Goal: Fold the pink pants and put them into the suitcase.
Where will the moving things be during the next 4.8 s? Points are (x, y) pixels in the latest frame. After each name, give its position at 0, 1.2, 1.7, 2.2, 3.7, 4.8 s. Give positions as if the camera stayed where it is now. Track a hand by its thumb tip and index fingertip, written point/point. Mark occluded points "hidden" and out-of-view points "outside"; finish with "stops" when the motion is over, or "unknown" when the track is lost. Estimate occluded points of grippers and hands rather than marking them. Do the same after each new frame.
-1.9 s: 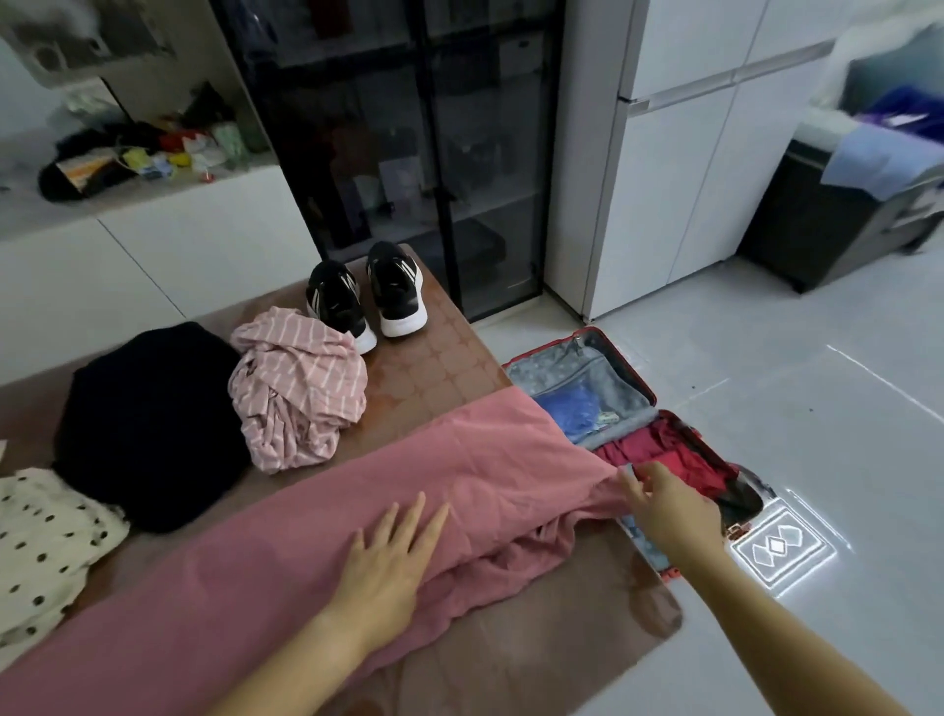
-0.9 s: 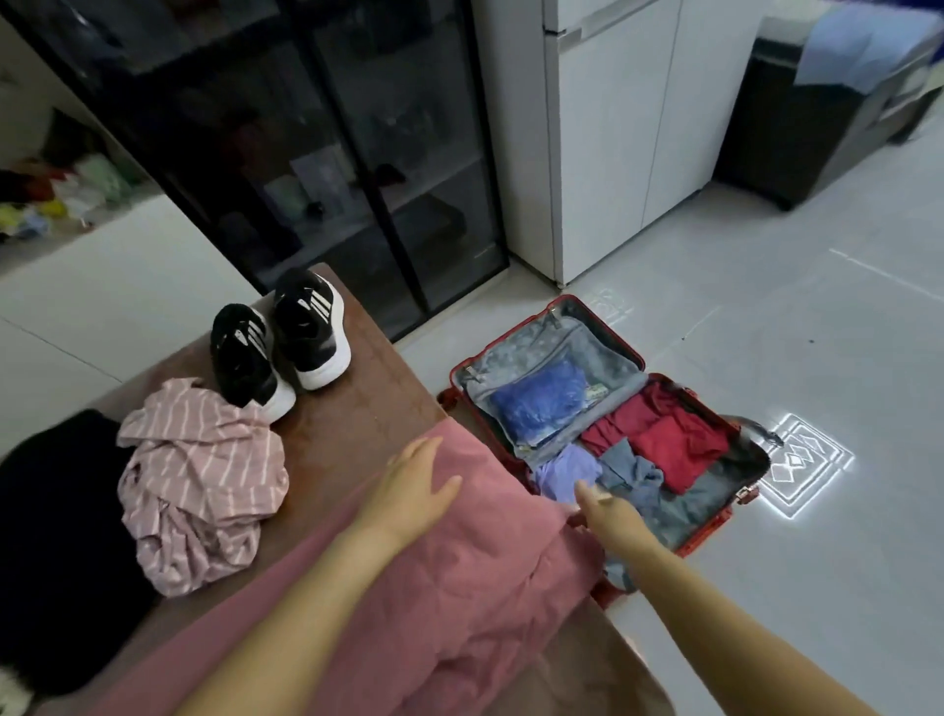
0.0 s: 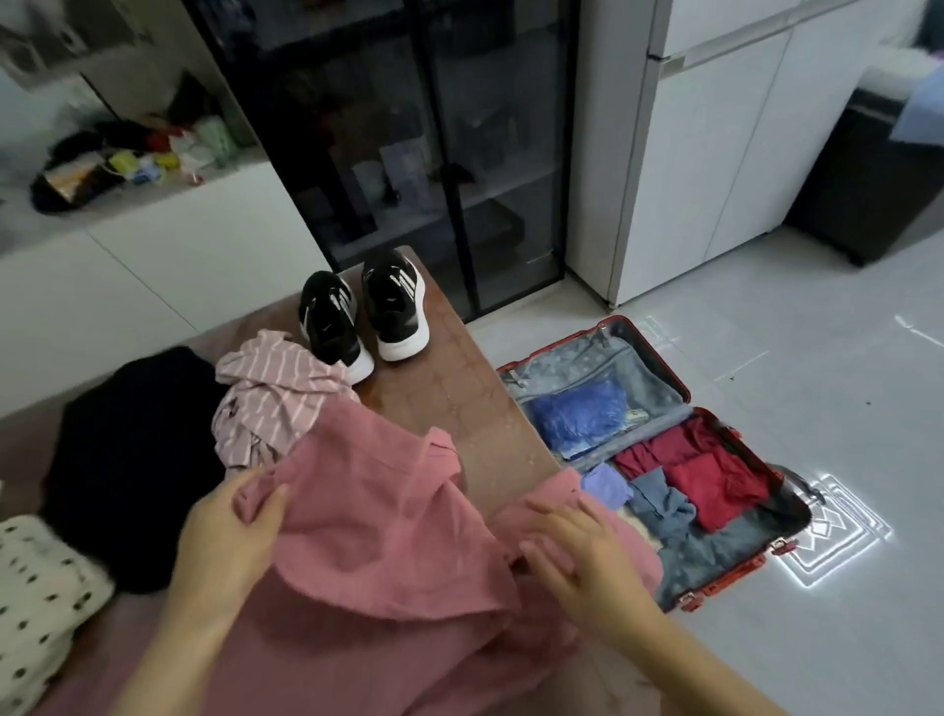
pink pants: (369, 605) (275, 708) (298, 704) (309, 688) (461, 543) (279, 647)
left hand: (289, 488)/(278, 476) (342, 600)/(327, 545) (328, 621)/(287, 657) (389, 581)/(385, 550) (521, 399)/(519, 387) (207, 624)/(186, 600)
right hand: (522, 541)/(513, 526) (532, 552)/(513, 528) (484, 453)/(495, 456) (541, 430)/(558, 424) (658, 480)/(656, 454) outside

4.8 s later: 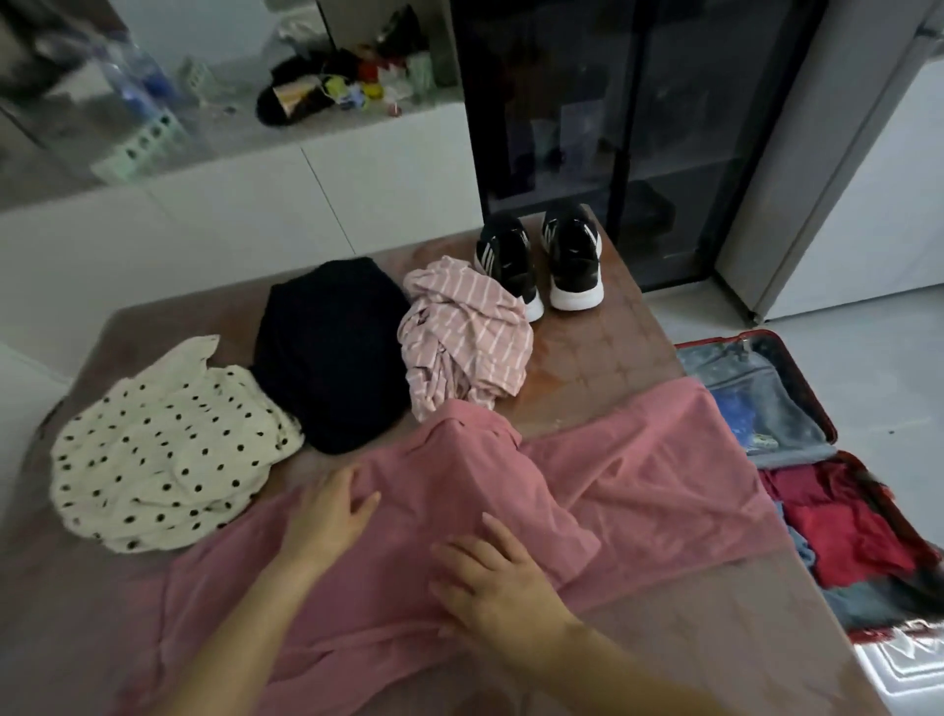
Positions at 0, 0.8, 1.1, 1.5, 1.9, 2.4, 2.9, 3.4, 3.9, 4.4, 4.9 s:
pink pants: (435, 531) (445, 525) (503, 523) (625, 471) (651, 473) (642, 486) (642, 490) (643, 480) (650, 468) (603, 476) (636, 458)
left hand: (375, 493)/(357, 469) (431, 389)/(443, 387) (552, 384)/(577, 368) (752, 319)/(729, 326) (701, 379)/(693, 378) (697, 374)/(689, 381) (700, 386)/(677, 390) (694, 390)/(687, 376) (680, 378)/(690, 371) (738, 476)/(721, 447) (757, 409)/(733, 375)
right hand: (445, 647)/(443, 604) (366, 643)/(430, 521) (603, 468)/(605, 458) (893, 428)/(907, 416) (919, 409)/(915, 402) (773, 493)/(781, 494) (783, 530)/(780, 540) (789, 507)/(780, 509) (809, 506)/(913, 494) (788, 477)/(826, 502) (874, 422)/(891, 399)

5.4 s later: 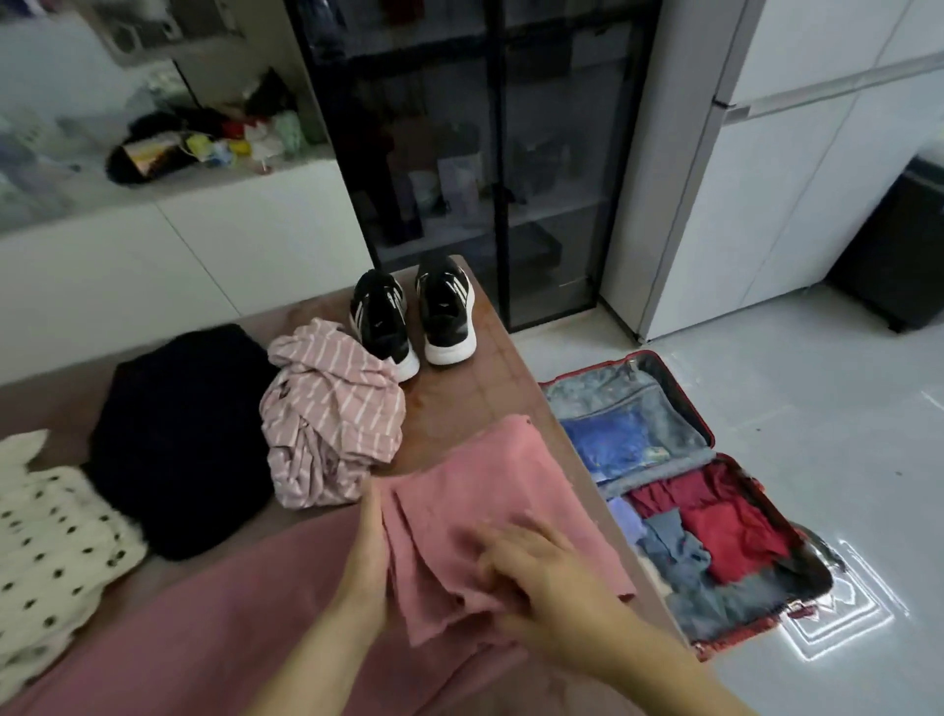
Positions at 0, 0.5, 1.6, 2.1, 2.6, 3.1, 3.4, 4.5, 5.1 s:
pink pants: (369, 590) (286, 648) (261, 673) (267, 673) (289, 666) (380, 613) (395, 585) (311, 646) (319, 641)
left hand: (398, 477)/(455, 507) (335, 524)/(404, 533) (318, 572)/(305, 586) (288, 575)/(272, 619) (342, 550)/(320, 520) (523, 446)/(507, 438) (501, 410)/(486, 413) (347, 570)/(325, 585) (376, 557)/(345, 560)
right hand: (491, 621)/(486, 591) (388, 635)/(381, 630) (589, 604)/(568, 548) (604, 601)/(581, 527) (602, 603)/(600, 558) (601, 601)/(603, 581) (609, 572)/(624, 602) (538, 496)/(556, 503) (551, 489)/(568, 492)

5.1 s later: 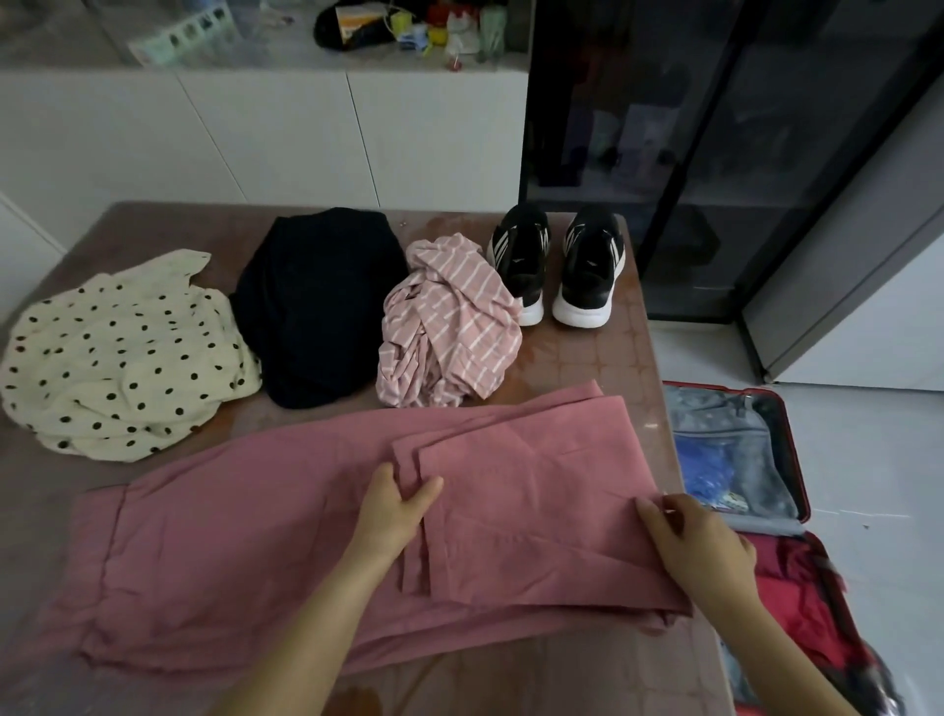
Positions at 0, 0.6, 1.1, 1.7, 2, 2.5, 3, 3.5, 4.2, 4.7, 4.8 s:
pink pants: (376, 528) (422, 542) (261, 558) (252, 551) (253, 554) (274, 560) (268, 552) (276, 562) (366, 564) (371, 584) (374, 581)
left hand: (446, 481)/(416, 470) (496, 529)/(470, 491) (386, 435)/(397, 392) (145, 475)/(154, 450) (148, 495)/(112, 451) (247, 536)/(239, 487) (237, 515)/(226, 470) (235, 499)/(223, 459) (335, 583)/(356, 505) outside/(361, 645) outside/(348, 686)
right hand: (642, 495)/(656, 507) (683, 508)/(697, 539) (361, 539)/(387, 570) (298, 584)/(325, 517) (293, 580)/(325, 531) (357, 459)/(364, 455) (373, 405)/(382, 396) (315, 477)/(335, 434) (465, 587)/(496, 580) outside/(472, 638) outside/(464, 637)

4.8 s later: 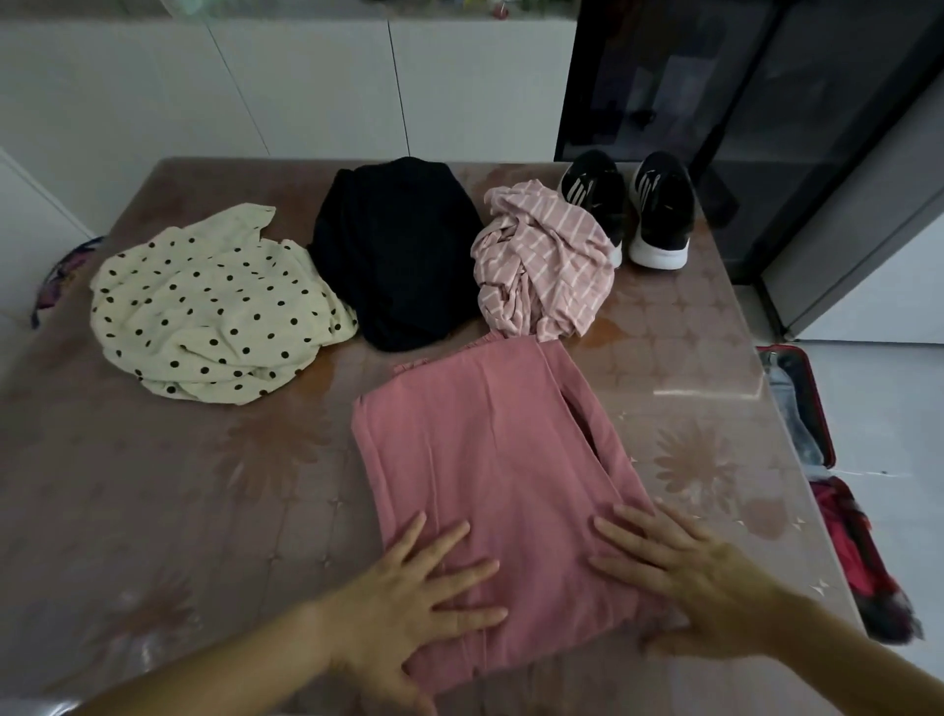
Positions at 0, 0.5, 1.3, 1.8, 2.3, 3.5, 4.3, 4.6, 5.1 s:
pink pants: (504, 502) (502, 504) (510, 455) (490, 440) (487, 449) (479, 452) (634, 534) (871, 611) outside
left hand: (440, 700)/(497, 592) (433, 643)/(474, 585) (424, 483)/(398, 486) (388, 443)/(389, 404) (465, 443)/(464, 403) (431, 436)/(373, 392) (590, 500)/(538, 491) (872, 575)/(773, 552) outside/(931, 565)
right hand: (642, 656)/(595, 548) (643, 599)/(604, 548) (637, 456)/(620, 404) (580, 424)/(557, 383) (565, 395)/(591, 384) (538, 412)/(591, 364) (719, 513)/(769, 474) outside outside

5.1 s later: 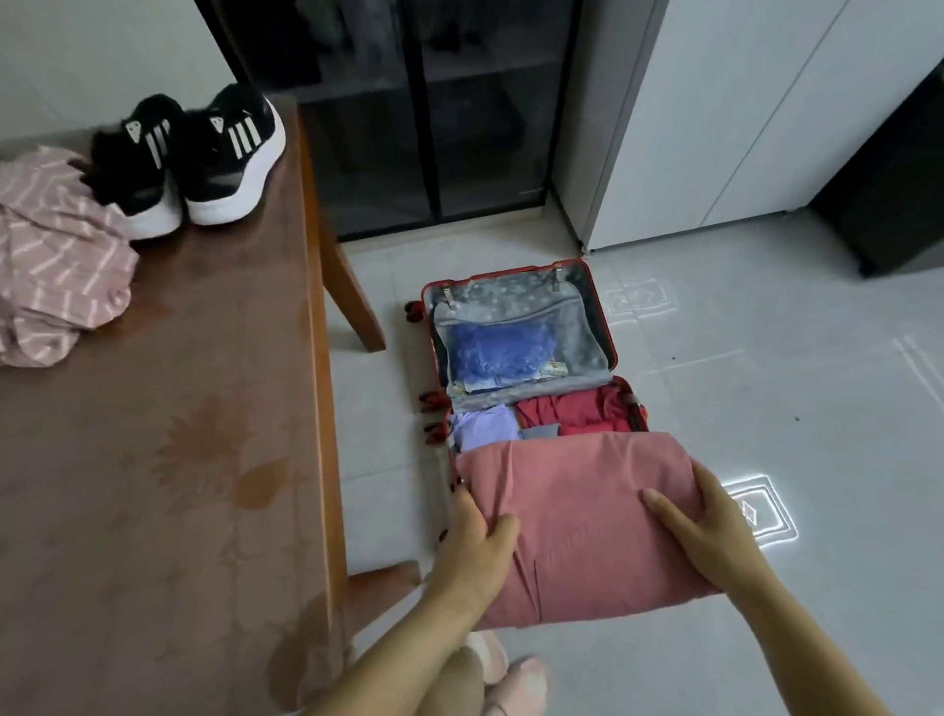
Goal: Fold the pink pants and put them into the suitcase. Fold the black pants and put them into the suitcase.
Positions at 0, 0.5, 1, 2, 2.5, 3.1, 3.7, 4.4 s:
pink pants: (583, 527) (593, 466) (570, 431) (549, 426) (545, 427) (545, 427) (545, 427) hidden
left hand: (511, 503)/(478, 476) (538, 439)/(503, 431) (534, 421)/(520, 407) (541, 441)/(529, 409) (530, 446)/(523, 419) (520, 401)/(507, 369) (314, 374)/(290, 321) outside
right hand: (641, 494)/(669, 457) (627, 437)/(647, 408) (595, 411)/(612, 391) (542, 429)/(551, 400) (545, 434)/(554, 422) (564, 403)/(586, 357) (375, 373)/(389, 295) outside

